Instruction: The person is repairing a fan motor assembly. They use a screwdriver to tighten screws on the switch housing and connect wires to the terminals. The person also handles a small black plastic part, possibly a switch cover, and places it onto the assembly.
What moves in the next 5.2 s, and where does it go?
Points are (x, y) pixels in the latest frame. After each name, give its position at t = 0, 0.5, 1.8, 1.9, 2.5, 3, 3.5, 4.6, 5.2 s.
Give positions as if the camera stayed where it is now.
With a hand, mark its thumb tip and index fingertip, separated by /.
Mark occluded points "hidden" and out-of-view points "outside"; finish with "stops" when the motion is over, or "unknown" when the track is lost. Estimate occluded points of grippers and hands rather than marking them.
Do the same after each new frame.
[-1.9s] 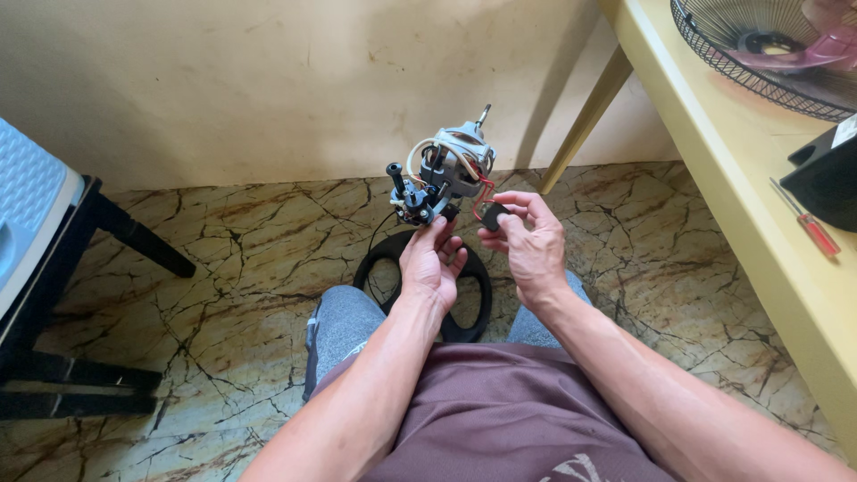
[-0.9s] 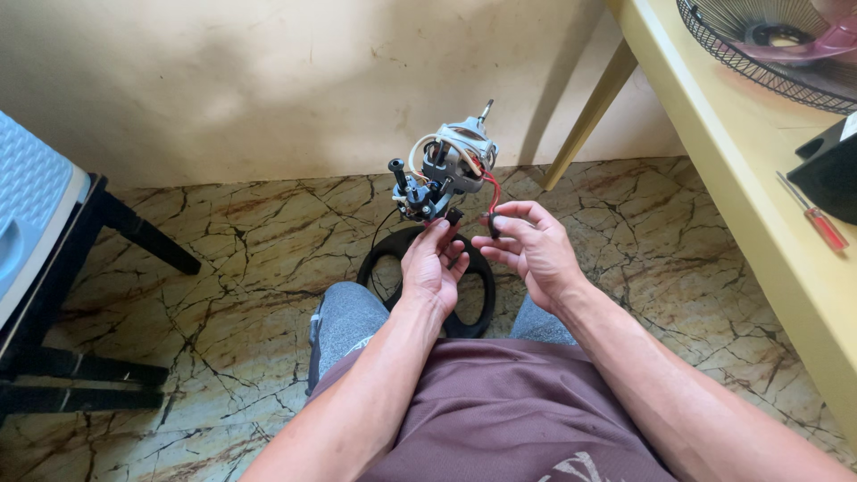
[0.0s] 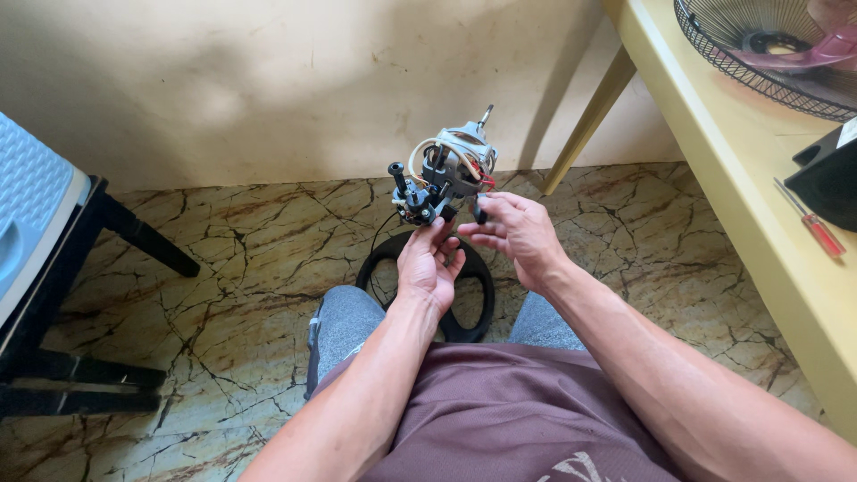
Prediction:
black capacitor with red wires: (479, 210) (477, 200) (475, 210) (475, 210) (479, 216) (480, 220) stops
small black plastic part: (449, 212) (458, 207) (467, 211) (467, 211) (470, 216) (473, 218) (473, 217) (475, 226) (473, 224)
left hand: (437, 221)/(438, 220) (446, 214)/(443, 207) (460, 214)/(458, 207) (460, 215)/(459, 207) (464, 219)/(463, 211) (468, 222)/(466, 215) (475, 223)/(475, 217) (472, 231)/(467, 224) (470, 232)/(469, 221)
right hand: (486, 200)/(474, 201) (478, 203)/(485, 190) (478, 223)/(479, 201) (478, 222)/(479, 202) (478, 228)/(478, 206) (481, 231)/(480, 211) (486, 228)/(483, 215) (486, 237)/(484, 208) (482, 233)/(479, 213)

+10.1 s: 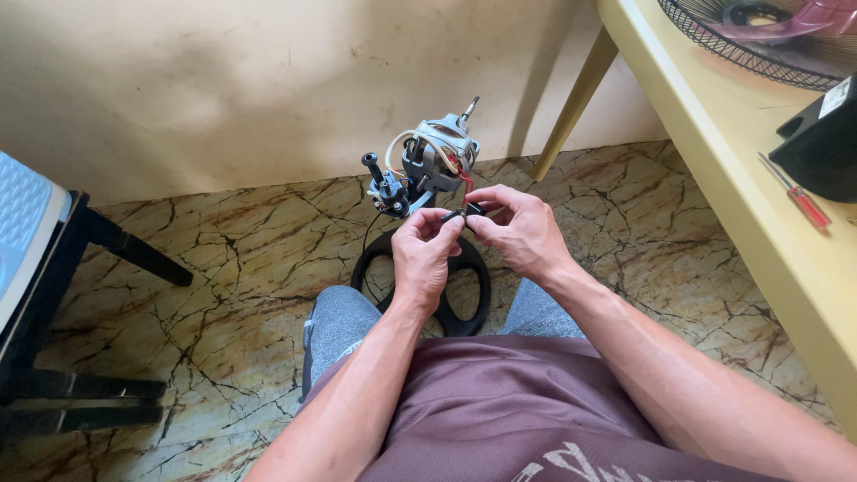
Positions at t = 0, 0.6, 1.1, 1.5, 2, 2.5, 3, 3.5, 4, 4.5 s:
small black plastic part: (451, 216) (454, 229) (457, 234) (459, 237) (458, 236) (459, 235) (461, 235) (451, 218) (440, 194) (438, 182)
left hand: (459, 218)/(455, 217) (463, 231)/(459, 229) (459, 241)/(462, 234) (460, 243)/(459, 233) (458, 242)/(451, 234) (459, 242)/(454, 231) (458, 240)/(452, 231) (447, 226)/(443, 220) (438, 204)/(436, 196) (435, 191)/(435, 185)
right hand: (472, 220)/(468, 199) (479, 227)/(474, 216) (474, 236)/(466, 230) (470, 237)/(466, 233) (469, 235)/(469, 239) (473, 232)/(463, 228) (473, 239)/(464, 231) (479, 222)/(469, 220) (474, 205)/(463, 197) (472, 197)/(467, 189)

